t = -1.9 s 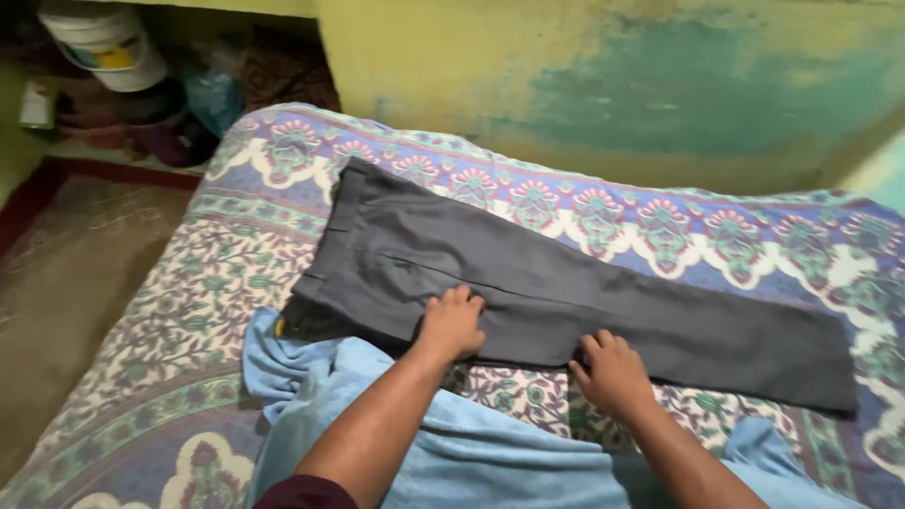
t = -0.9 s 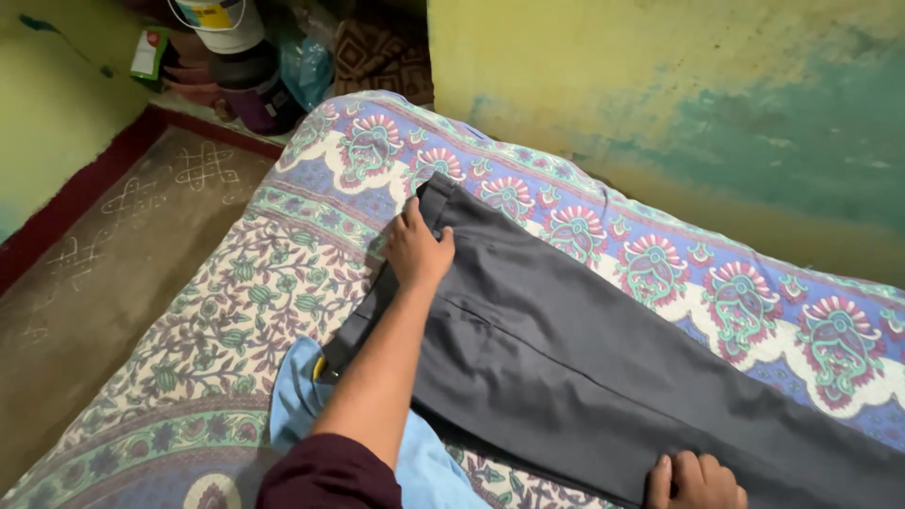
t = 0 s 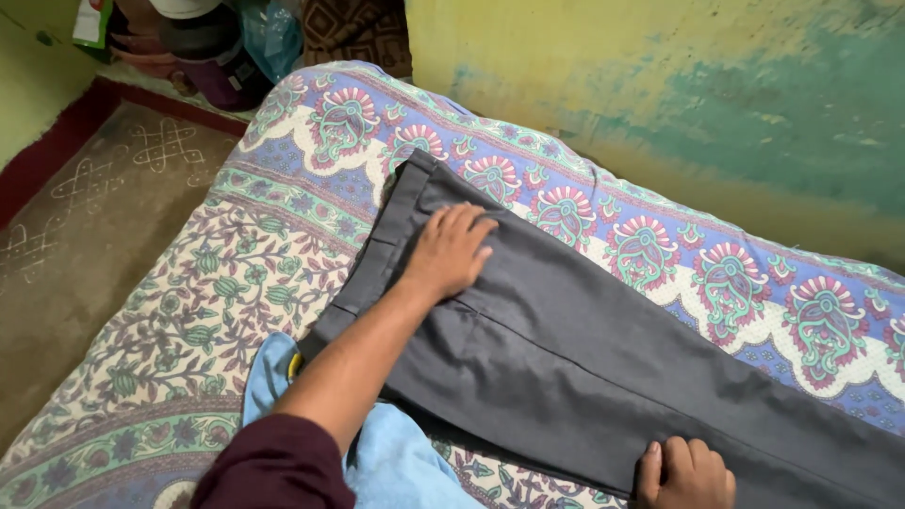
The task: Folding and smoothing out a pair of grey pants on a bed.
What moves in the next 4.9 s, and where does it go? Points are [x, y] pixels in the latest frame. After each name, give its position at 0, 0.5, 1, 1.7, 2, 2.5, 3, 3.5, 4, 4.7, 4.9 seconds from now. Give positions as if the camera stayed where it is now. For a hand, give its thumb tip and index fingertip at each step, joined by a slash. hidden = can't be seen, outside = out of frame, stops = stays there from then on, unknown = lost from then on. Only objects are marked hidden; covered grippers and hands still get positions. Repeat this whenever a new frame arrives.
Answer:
left hand: [487, 249]/[489, 220] [425, 199]/[436, 179] [479, 247]/[463, 203] [479, 298]/[461, 242] [466, 299]/[450, 245] [417, 343]/[399, 284] [420, 341]/[406, 280] [527, 363]/[532, 330] [703, 378]/[709, 354] [727, 438]/[740, 405] [673, 457]/[707, 410]
right hand: [656, 449]/[669, 463] [657, 448]/[668, 463] [655, 450]/[667, 466] [660, 450]/[673, 464] [656, 449]/[668, 462] [653, 456]/[665, 467] [651, 456]/[663, 462] [665, 505]/outside [643, 491]/[630, 502] [685, 493]/[670, 491] outside

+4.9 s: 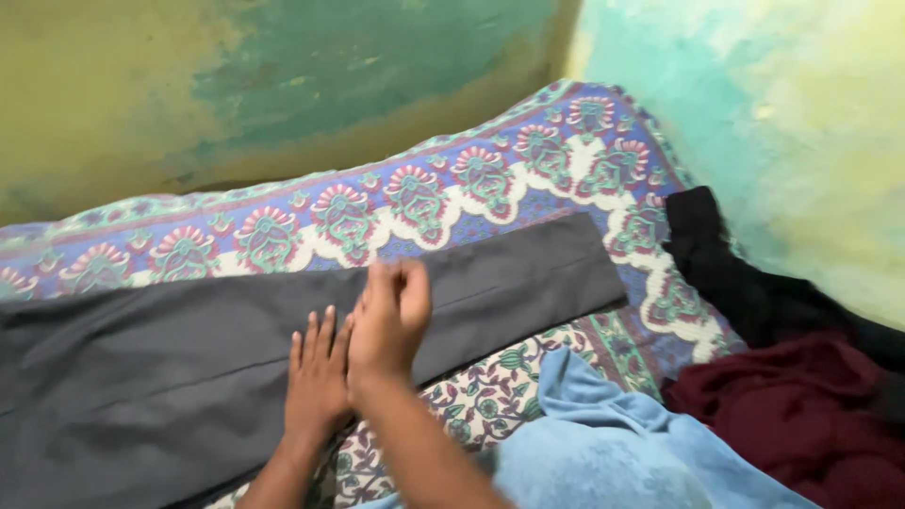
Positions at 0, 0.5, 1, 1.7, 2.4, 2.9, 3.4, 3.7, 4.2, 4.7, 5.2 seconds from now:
left hand: [356, 368]/[346, 318] [365, 371]/[340, 324] [362, 373]/[336, 325] [366, 373]/[337, 322] [372, 370]/[344, 321] [416, 313]/[397, 274] [397, 336]/[363, 293] [398, 335]/[365, 292] [400, 340]/[367, 294] [346, 347]/[324, 300] [293, 363]/[260, 316]
right hand: [380, 267]/[380, 281] [585, 236]/[603, 244] [584, 238]/[595, 242] [384, 351]/[376, 303] [524, 282]/[534, 236] [513, 284]/[520, 241] [535, 269]/[541, 237] [538, 258]/[561, 222] [508, 283]/[526, 237] [519, 287]/[536, 240] [523, 290]/[538, 243]

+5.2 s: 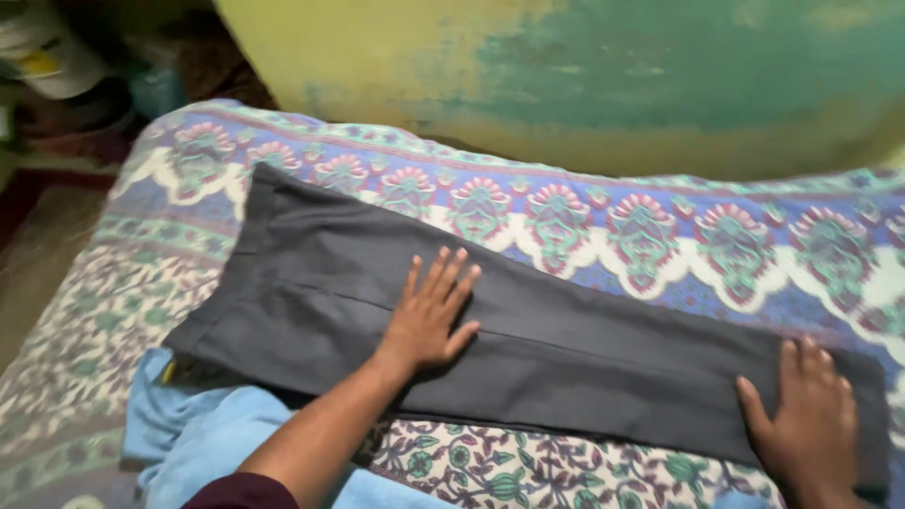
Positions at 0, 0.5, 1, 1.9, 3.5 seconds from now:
grey pants: [495, 336] [495, 336] [495, 336] [436, 340] [463, 327]
left hand: [478, 322]/[474, 268] [392, 335]/[384, 278] [367, 328]/[365, 302] [335, 375]/[336, 367] [324, 359]/[326, 353]
right hand: [744, 387]/[796, 347] [741, 377]/[794, 334] [493, 380]/[510, 363] [441, 415]/[437, 407] [553, 395]/[556, 385]

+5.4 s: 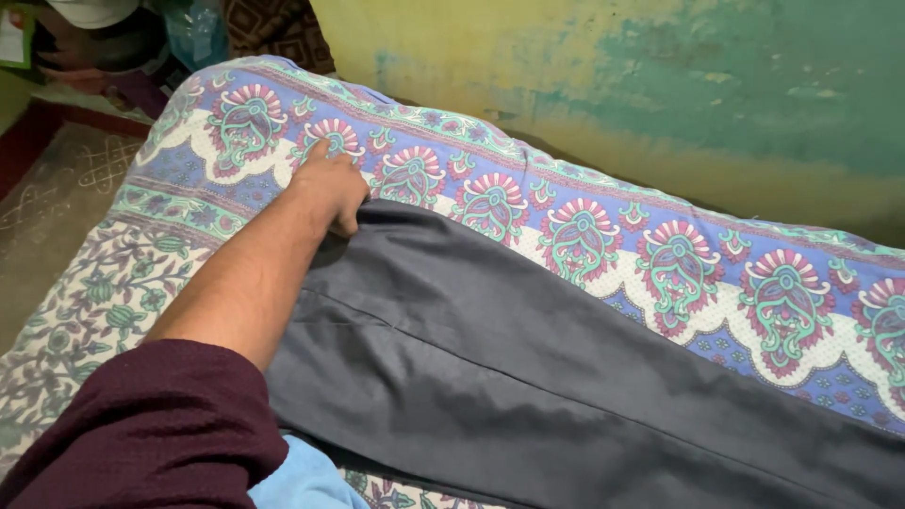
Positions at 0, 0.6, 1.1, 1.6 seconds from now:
grey pants: [552, 389] [531, 260] [552, 304] [568, 377]
left hand: [341, 225]/[353, 203] [224, 130]/[245, 110] [222, 272]/[239, 271] [230, 389]/[246, 369]

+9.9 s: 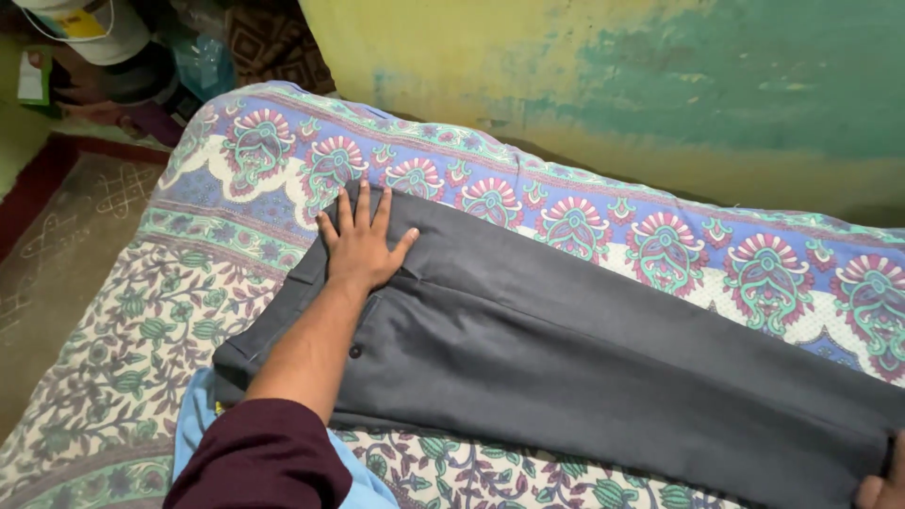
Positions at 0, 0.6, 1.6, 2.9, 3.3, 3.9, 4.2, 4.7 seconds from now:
grey pants: [573, 361] [573, 361] [530, 307] [477, 330] [477, 330] [485, 326] [484, 320] [482, 297]
left hand: [413, 234]/[382, 191] [494, 298]/[482, 242] [432, 413]/[442, 379] [256, 326]/[263, 311] [380, 337]/[366, 318] [360, 406]/[340, 418] [369, 418]/[365, 423] [338, 403]/[347, 397]
right hand: [873, 479]/[900, 433] [869, 487]/[903, 440] outside outside outside outside outside outside

